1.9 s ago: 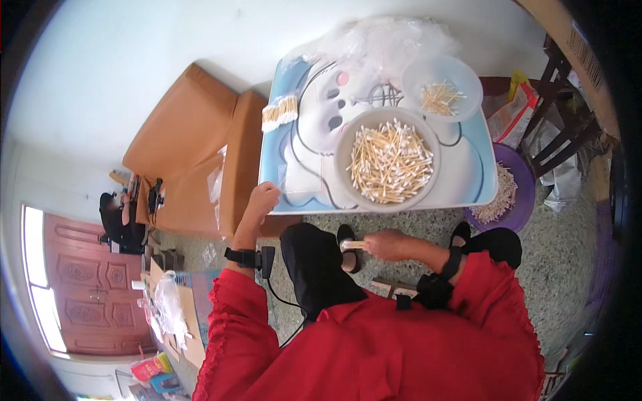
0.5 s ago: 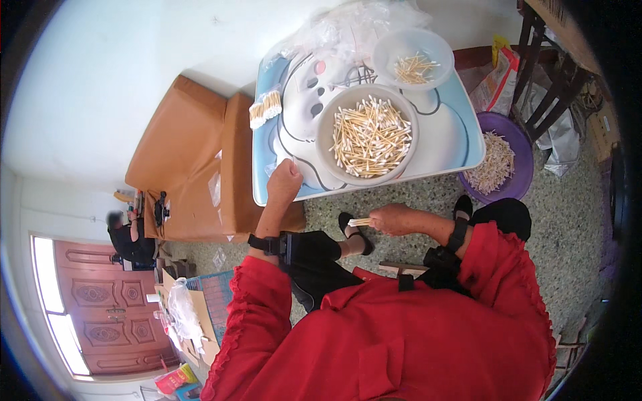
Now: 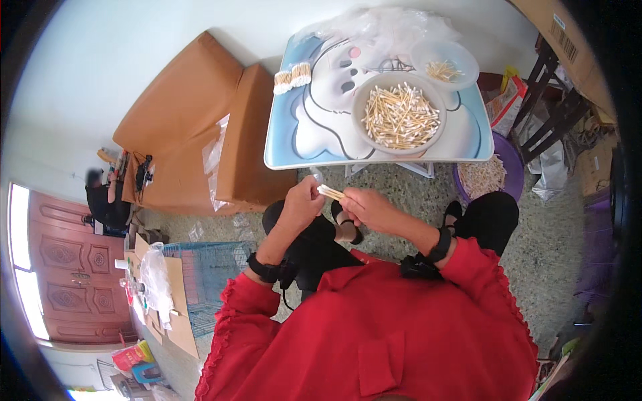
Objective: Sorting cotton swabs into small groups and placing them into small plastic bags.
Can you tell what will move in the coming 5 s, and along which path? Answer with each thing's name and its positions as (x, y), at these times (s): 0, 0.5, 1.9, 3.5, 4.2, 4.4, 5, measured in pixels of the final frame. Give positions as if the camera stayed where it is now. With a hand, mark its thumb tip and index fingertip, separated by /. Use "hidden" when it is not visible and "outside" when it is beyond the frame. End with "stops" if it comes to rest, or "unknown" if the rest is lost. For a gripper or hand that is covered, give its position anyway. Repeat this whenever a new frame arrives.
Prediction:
small bunch of cotton swabs: (333, 193) (339, 215) (334, 221) (335, 237) (347, 238) (343, 239) (338, 239)
small clear plastic bag: (315, 177) (305, 210) (339, 253) (335, 246) (331, 232) (338, 240) (338, 237)
left hand: (323, 194)/(315, 193) (328, 216)/(324, 218) (329, 248)/(336, 240) (327, 231)/(329, 234) (341, 236)/(343, 234) (333, 231)/(338, 230) (327, 227)/(332, 221)
right hand: (341, 203)/(349, 212) (346, 222)/(356, 220) (341, 231)/(345, 238) (344, 241)/(354, 249) (352, 245)/(364, 245) (345, 244)/(356, 239) (346, 252)/(338, 236)

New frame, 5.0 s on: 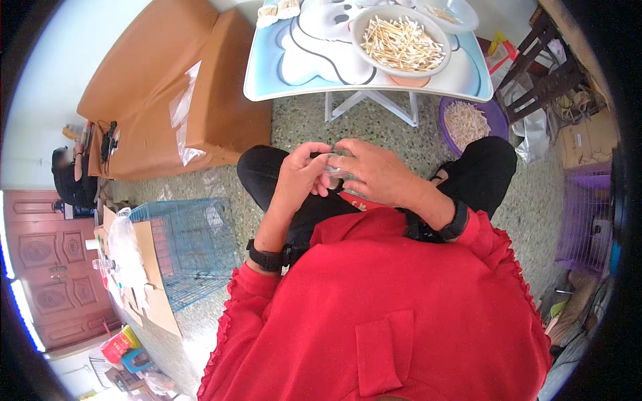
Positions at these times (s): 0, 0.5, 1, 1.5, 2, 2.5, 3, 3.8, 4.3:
small bunch of cotton swabs: (336, 170) (341, 170) (341, 153) (329, 154) (321, 147) (310, 66) (304, 68) stops
small clear plastic bag: (337, 166) (349, 151) (347, 134) (332, 133) (320, 127) (311, 58) stops
left hand: (324, 155)/(327, 151) (336, 131)/(342, 124) (328, 139)/(344, 145) (314, 137)/(329, 142) (310, 134)/(325, 136) (279, 145)/(287, 144) (142, 256)/(170, 252) outside outside
right hand: (347, 183)/(339, 163) (353, 169)/(355, 162) (355, 146)/(347, 138) (354, 143)/(347, 130) (334, 144)/(328, 128) (321, 61)/(327, 49) (333, 93)/(331, 58) (431, 164)/(426, 161) (428, 163)/(425, 161)

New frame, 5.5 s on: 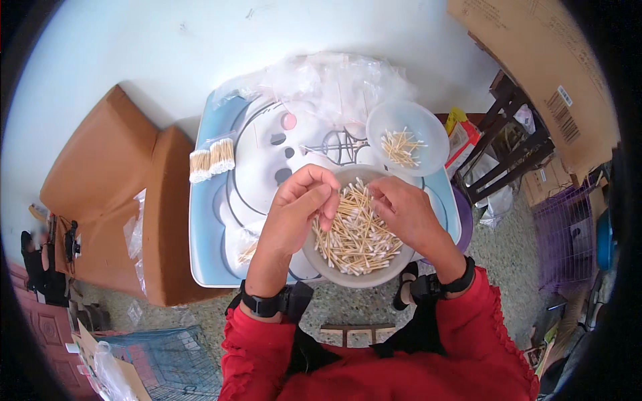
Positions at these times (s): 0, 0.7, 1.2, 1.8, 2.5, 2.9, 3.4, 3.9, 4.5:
wooden cotton swab: hidden (378, 176) (359, 176) (347, 182) (355, 181) (354, 180) (357, 179) (356, 180) (361, 183)
left hand: (327, 183)/(334, 184) (360, 190)/(366, 190) (353, 180)/(352, 179) (345, 186)/(340, 177) (352, 186)/(346, 177) (353, 187)/(348, 177) (355, 188)/(350, 178) (353, 186)/(349, 178) (362, 191)/(360, 183)
right hand: (377, 203)/(375, 191) (389, 169)/(385, 146) (370, 179)/(370, 170) (358, 187)/(360, 179) (364, 181)/(368, 177) (365, 180)/(368, 174) (366, 180)/(371, 174) stops

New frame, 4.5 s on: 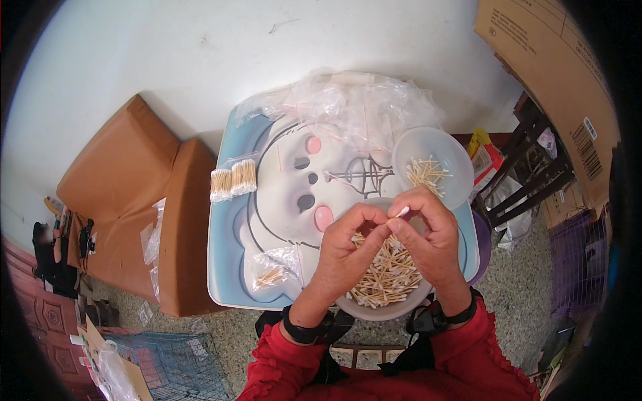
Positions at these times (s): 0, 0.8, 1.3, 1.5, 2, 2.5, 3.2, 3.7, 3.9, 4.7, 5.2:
wooden cotton swab: (386, 223) (314, 210) (313, 209) (317, 207) (321, 208) (326, 207) (299, 245) outside outside (430, 302) (358, 248)
wooden cotton swab: hidden hidden hidden (378, 257) (390, 233) (401, 218) (409, 214) (501, 277) (525, 304) hidden hidden
left hand: (387, 230)/(385, 222) (312, 194)/(323, 186) (312, 189)/(325, 190) (316, 187)/(329, 189) (323, 186)/(334, 190) (333, 188)/(340, 192) (296, 218)/(319, 225) outside outside (450, 274)/(445, 241) (368, 221)/(366, 229)
right hand: (393, 221)/(399, 214) (373, 240)/(373, 230) (375, 255)/(370, 246) (383, 259)/(379, 252) (390, 238)/(392, 228) (403, 218)/(405, 215) (423, 207)/(421, 204) (512, 275)/(505, 265) (534, 303)/(528, 292) (518, 292)/(516, 288) (465, 255)/(480, 241)

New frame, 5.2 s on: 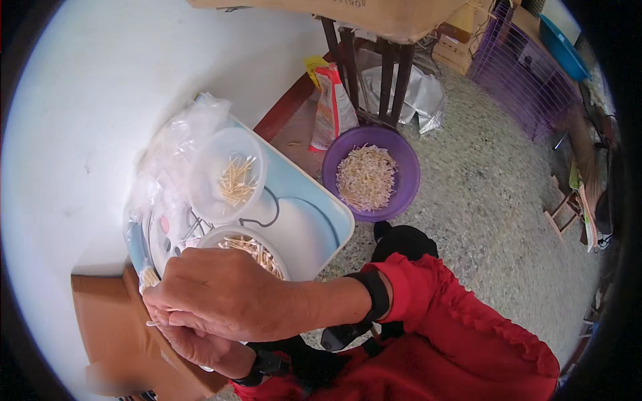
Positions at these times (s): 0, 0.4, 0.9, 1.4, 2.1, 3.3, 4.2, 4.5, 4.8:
wooden cotton swab: (159, 324) hidden hidden hidden hidden hidden (157, 322) (155, 321) (171, 312)
wooden cotton swab: hidden hidden hidden hidden hidden hidden (176, 311) (172, 310) (176, 291)
left hand: (153, 303)/(158, 307) (162, 291)/(166, 290) (197, 254)/(200, 252) (225, 225)/(228, 221) (236, 225)/(241, 216) (219, 264)/(224, 244) (176, 325)/(172, 299) (161, 328)/(162, 300) (167, 303)/(175, 288)
right hand: (176, 312)/(167, 301) (159, 319)/(164, 310) (170, 336)/(174, 326) (175, 336)/(179, 323) (177, 350)/(178, 332) (170, 343)/(171, 328) (181, 316)/(184, 305) (177, 314)/(182, 305) (182, 303)/(178, 286)

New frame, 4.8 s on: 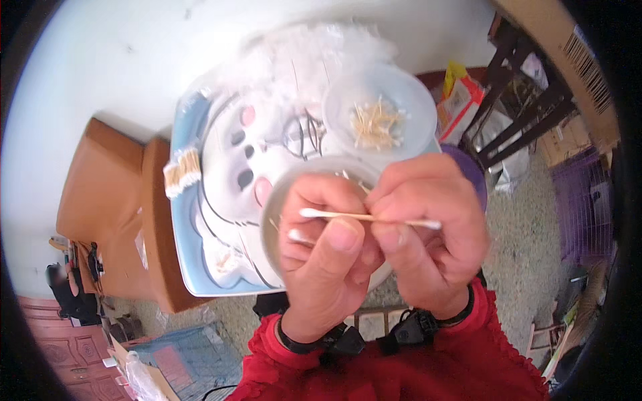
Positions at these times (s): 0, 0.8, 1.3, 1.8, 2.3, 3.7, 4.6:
wooden cotton swab: (319, 244) (332, 228) (326, 235) (317, 232) (349, 232) (204, 218) (297, 215)
wooden cotton swab: (370, 218) (370, 197) (365, 196) (357, 193) (389, 203) (201, 200) (316, 204)
left hand: (339, 230)/(346, 209) (357, 195)/(351, 195) (358, 199)/(345, 198) (347, 195)/(335, 196) (382, 207)/(372, 197) (178, 170)/(187, 141) (357, 204)/(353, 190)
right hand: (378, 244)/(392, 215) (386, 199)/(387, 189) (383, 199)/(390, 182) (390, 196)/(393, 180) (410, 186)/(422, 159) (352, 251)/(353, 239) (399, 191)/(403, 182)

